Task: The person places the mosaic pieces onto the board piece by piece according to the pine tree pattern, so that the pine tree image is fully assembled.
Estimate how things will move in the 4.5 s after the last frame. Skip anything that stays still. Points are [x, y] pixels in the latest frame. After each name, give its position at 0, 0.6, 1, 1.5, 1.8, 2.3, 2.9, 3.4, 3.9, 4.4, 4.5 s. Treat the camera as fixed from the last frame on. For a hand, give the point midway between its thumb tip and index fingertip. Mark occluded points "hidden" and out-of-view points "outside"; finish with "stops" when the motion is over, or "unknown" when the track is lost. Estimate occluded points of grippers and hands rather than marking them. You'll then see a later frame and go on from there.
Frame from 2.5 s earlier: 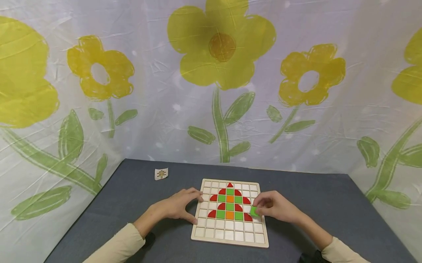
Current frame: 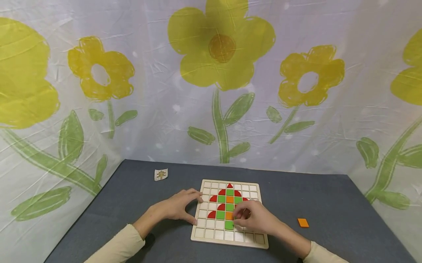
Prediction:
orange square mosaic tile: [303, 223] [303, 223] [303, 223] [303, 223] [303, 223] [303, 223] [303, 223] [304, 222] [304, 222] [293, 221] [291, 220]
right hand: [228, 220] [247, 216] [260, 213] [275, 208] [282, 207] [291, 212] [294, 219] [295, 222] [295, 220] [284, 217] [281, 217]

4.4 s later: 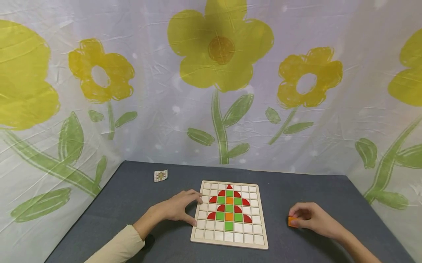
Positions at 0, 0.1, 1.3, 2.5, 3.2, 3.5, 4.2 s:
orange square mosaic tile: [293, 221] [290, 220] [260, 216] [231, 232] [229, 236] stops
right hand: [284, 218] [280, 217] [253, 214] [225, 229] [223, 232] [223, 233] [226, 230]

